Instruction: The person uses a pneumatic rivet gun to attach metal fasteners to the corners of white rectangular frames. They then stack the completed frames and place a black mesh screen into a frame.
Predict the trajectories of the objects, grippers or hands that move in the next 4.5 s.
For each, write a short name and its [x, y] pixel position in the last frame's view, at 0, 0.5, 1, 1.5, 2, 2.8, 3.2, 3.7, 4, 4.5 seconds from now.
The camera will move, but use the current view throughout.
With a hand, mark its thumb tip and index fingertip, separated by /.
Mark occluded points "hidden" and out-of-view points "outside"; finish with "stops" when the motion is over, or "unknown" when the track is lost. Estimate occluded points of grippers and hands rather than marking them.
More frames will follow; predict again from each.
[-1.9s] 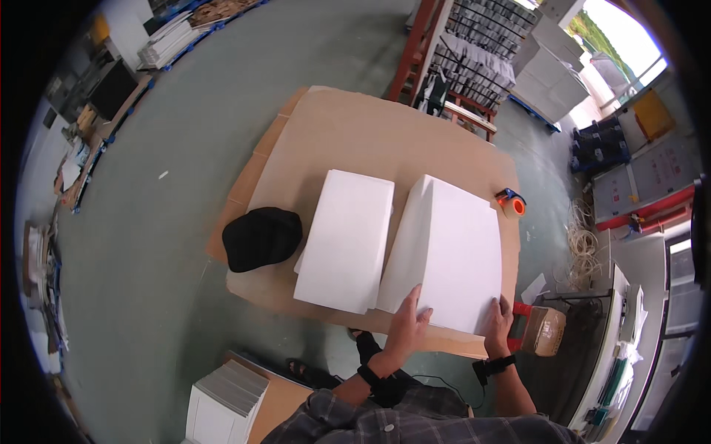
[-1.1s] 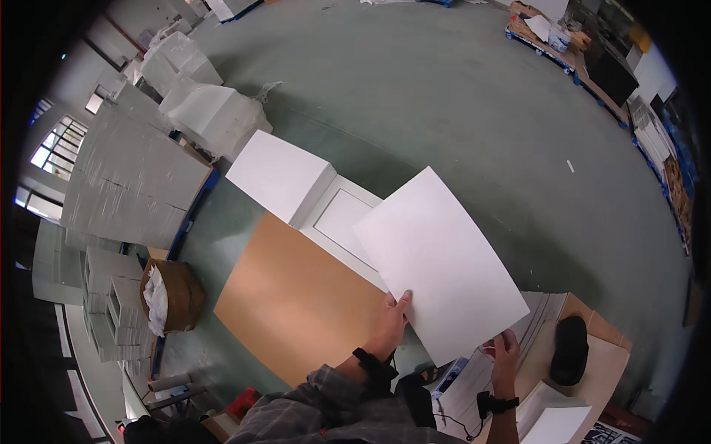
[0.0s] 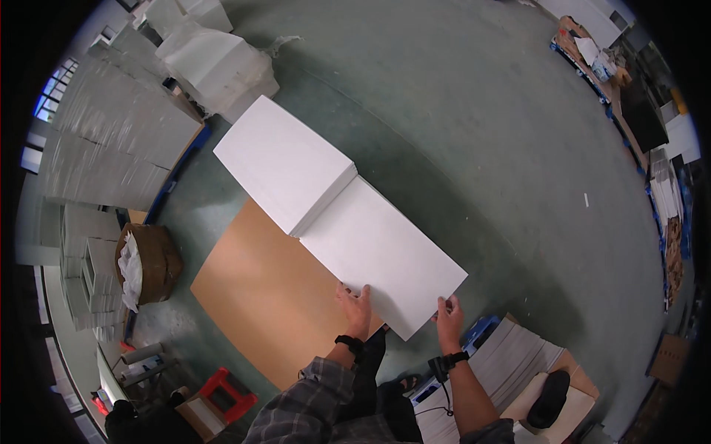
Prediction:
left hand: [367, 287]/[340, 281] [364, 284]/[340, 278] [366, 283]/[350, 277] [368, 282]/[345, 277] [362, 289]/[343, 288] [383, 300]/[355, 292] [386, 296]/[357, 288] [376, 356]/[370, 347] [385, 413]/[388, 406] [323, 414]/[327, 404]
right hand: [441, 298]/[443, 297] [434, 296]/[453, 288] [463, 277]/[477, 268] [439, 260]/[446, 248] [462, 265]/[474, 253] [442, 285]/[444, 288] [443, 287]/[445, 290] [451, 343]/[457, 334] [446, 380]/[447, 375] [417, 401]/[415, 396]

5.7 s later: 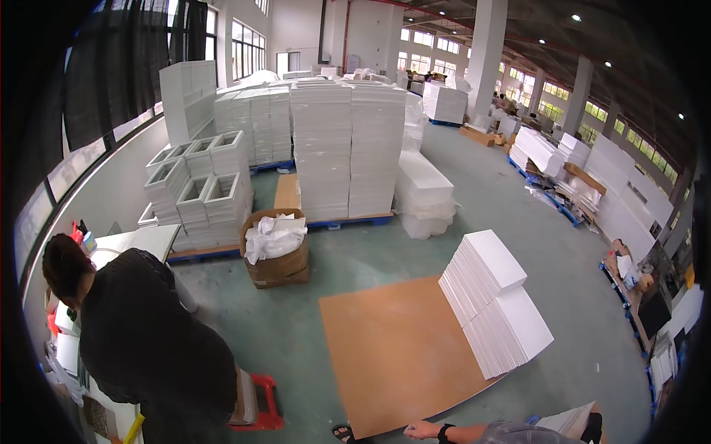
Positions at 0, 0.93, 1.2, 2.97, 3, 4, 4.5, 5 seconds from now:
left hand: [317, 413]/[319, 408] outside outside unknown
right hand: [402, 432]/[408, 436] [351, 419]/[354, 421] [306, 435]/[312, 435] unknown

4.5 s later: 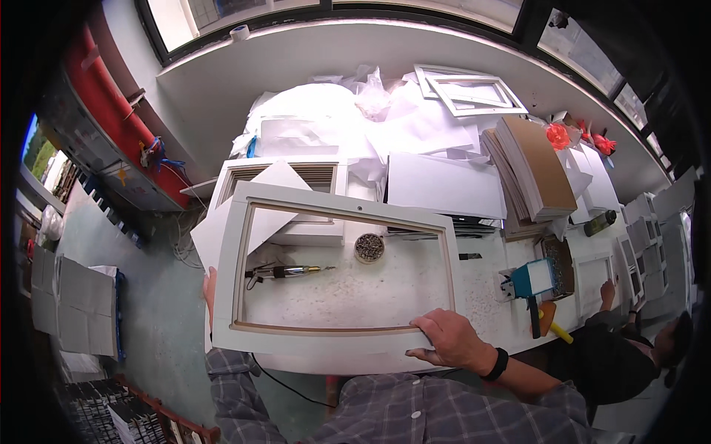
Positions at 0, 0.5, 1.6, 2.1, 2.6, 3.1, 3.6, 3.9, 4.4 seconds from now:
white rectangular frame: [339, 272] [409, 320] stops
dark-backed mirror pane: hidden hidden hidden [437, 197] [441, 196] [436, 199] [433, 194] [421, 192] [478, 160]
white separator paper sheet: [444, 185] [444, 185] [449, 187] [423, 163] [407, 159] stops
left hand: [208, 277]/[216, 275] [218, 305]/[218, 300] [414, 221]/[408, 196] [410, 224]/[403, 198] [392, 210]/[380, 195] [383, 210]/[378, 209] [389, 207]/[386, 209] [398, 208]/[395, 211] [392, 231]/[397, 227]
right hand: [409, 353]/[414, 323] [449, 372]/[452, 352] [483, 217]/[499, 205] [441, 179]/[454, 169] [498, 207]/[499, 206] [498, 205]/[500, 206] [482, 217]/[473, 224] [466, 203]/[461, 209] [499, 182]/[493, 183]

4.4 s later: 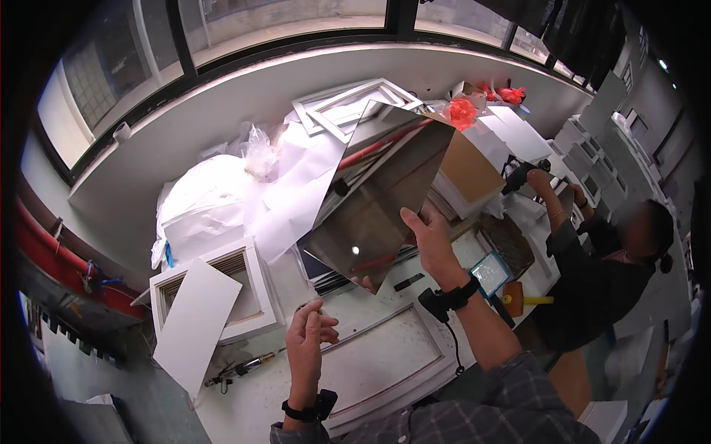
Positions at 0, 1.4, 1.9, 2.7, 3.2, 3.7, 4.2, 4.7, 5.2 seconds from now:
dark-backed mirror pane: [375, 194] [382, 361] [373, 363] stops
left hand: [312, 312]/[318, 300] [311, 397]/[304, 387] [306, 393]/[297, 382] [311, 395]/[298, 381] [310, 394]/[297, 380] [383, 383]/[368, 353] [398, 376]/[383, 340] [399, 369]/[385, 333] [461, 308]/[444, 280]
right hand: [405, 209]/[400, 212] [439, 328]/[433, 331] [428, 330]/[423, 333] [420, 328]/[434, 334] [420, 332]/[438, 333] [434, 340]/[437, 325] [431, 349]/[426, 334] [462, 339]/[462, 325] [481, 305]/[489, 304]

